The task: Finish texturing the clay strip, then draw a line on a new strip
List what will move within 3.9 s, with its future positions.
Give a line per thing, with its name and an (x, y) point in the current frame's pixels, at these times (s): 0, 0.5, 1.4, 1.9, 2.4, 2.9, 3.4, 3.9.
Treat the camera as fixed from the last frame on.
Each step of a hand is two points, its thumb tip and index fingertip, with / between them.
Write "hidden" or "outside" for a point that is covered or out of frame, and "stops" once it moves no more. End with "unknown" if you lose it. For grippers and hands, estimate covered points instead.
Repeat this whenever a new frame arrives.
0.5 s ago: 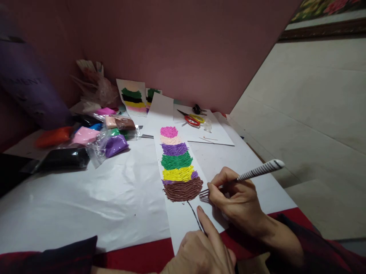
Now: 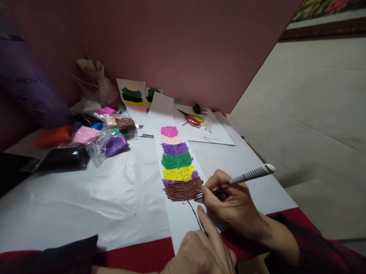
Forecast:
metal fork with striped handle: (236, 180) (234, 176) (245, 174) (238, 177) (236, 173) (245, 169) (258, 169) (281, 121)
left hand: (213, 268)/(224, 248) (219, 262)/(217, 233) (217, 266)/(224, 243) (221, 268)/(227, 241) (223, 254)/(213, 242) (223, 256)/(213, 239) (225, 242)/(219, 252) (205, 219)/(203, 222)
right hand: (206, 186)/(210, 196) (208, 185)/(213, 195) (213, 180)/(221, 190) (208, 185)/(213, 195) (211, 181)/(217, 191) (213, 177)/(222, 186) (220, 167)/(225, 173) (231, 132)/(240, 140)

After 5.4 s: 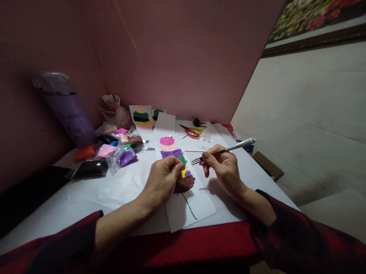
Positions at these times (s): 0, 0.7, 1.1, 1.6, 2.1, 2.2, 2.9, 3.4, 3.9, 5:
metal fork with striped handle: (224, 151) (237, 157) (232, 158) (235, 159) (235, 158) (235, 158) (227, 158) (196, 161) (186, 158) (188, 158)
left hand: (183, 163)/(182, 172) (179, 159)/(182, 160) (184, 168)/(182, 177) (185, 172)/(189, 177) (185, 172)/(191, 176) (185, 173)/(191, 177) (184, 171)/(183, 177) (198, 229)/(202, 234) (202, 231)/(205, 235) (197, 234)/(201, 233)
right hand: (202, 152)/(208, 158) (206, 150)/(211, 157) (206, 150)/(211, 156) (206, 150)/(211, 157) (206, 151)/(211, 157) (206, 151)/(211, 157) (200, 154)/(207, 160) (187, 173)/(195, 176) (186, 172)/(193, 176) (190, 172)/(197, 175)

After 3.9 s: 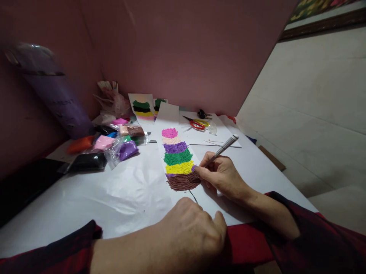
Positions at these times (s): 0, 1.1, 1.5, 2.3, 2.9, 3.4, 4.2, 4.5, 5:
metal fork with striped handle: (216, 155) (217, 155) (214, 156) (216, 154) (233, 122) (213, 140) (211, 136) (209, 128) (209, 128)
left hand: (213, 232)/(216, 236) (207, 235)/(211, 234) (208, 234)/(213, 234) (207, 234)/(212, 233) (204, 234)/(209, 229) (204, 231)/(206, 229) (174, 147)/(173, 145) (155, 140)/(149, 136) (158, 143)/(153, 140)
right hand: (194, 167)/(202, 172) (198, 167)/(206, 171) (199, 167)/(205, 171) (206, 165)/(210, 166) (214, 139)/(218, 149) (215, 151)/(210, 153) (211, 154)/(210, 156) (210, 153)/(211, 152) (195, 147)/(194, 150)

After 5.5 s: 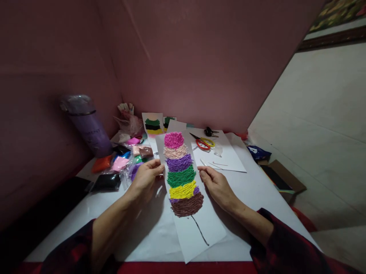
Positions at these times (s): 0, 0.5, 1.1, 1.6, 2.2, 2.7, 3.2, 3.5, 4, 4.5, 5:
white card strip with multicolored clay: (182, 183) (186, 173) (187, 171) (185, 170) (184, 176) (184, 176) (186, 178) (188, 179) (186, 183) stops
left hand: (171, 165)/(169, 164) (175, 162)/(182, 161) (176, 166)/(184, 164) (176, 166)/(183, 163) (178, 167)/(184, 164) (175, 168)/(181, 163) (177, 169)/(184, 164) (177, 169)/(185, 166) (182, 173)/(186, 170) (182, 174)/(185, 171) (179, 170)/(184, 170)
right hand: (199, 171)/(195, 172) (201, 170)/(202, 174) (203, 169)/(202, 173) (202, 172)/(199, 171) (200, 172)/(197, 169) (199, 172)/(198, 168) (202, 167)/(201, 174) stops

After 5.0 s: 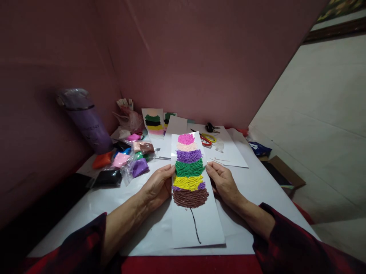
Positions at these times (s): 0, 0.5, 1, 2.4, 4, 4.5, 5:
white card strip with multicolored clay: (189, 178) (189, 177) (192, 171) (186, 178) (182, 179) stops
left hand: (181, 166)/(186, 165) (179, 164)/(187, 162) (186, 176)/(192, 166) (177, 174)/(180, 163) unknown
right hand: (204, 165)/(204, 172) (203, 167)/(201, 170) (208, 163)/(204, 163) (224, 164)/(216, 163) (194, 184)/(193, 188) (196, 185)/(194, 190) (198, 188)/(196, 192)

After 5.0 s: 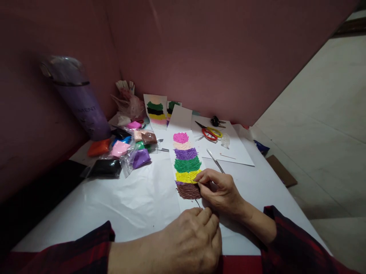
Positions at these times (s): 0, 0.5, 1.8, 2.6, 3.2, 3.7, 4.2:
wooden toothpick: (196, 183) (197, 186) (200, 194) (201, 197) (201, 200) (205, 198) (216, 189)
left hand: (215, 241)/(215, 237) (215, 241)/(214, 236) (211, 240)/(213, 240) (211, 240)/(215, 239) (212, 241)/(214, 239) (213, 240)/(215, 238) (218, 213)/(210, 220)
right hand: (204, 184)/(202, 189) (204, 187)/(203, 192) (207, 193)/(209, 200) (209, 197)/(212, 205) (211, 200)/(214, 208) (216, 199)/(220, 207) (220, 186)/(226, 195)

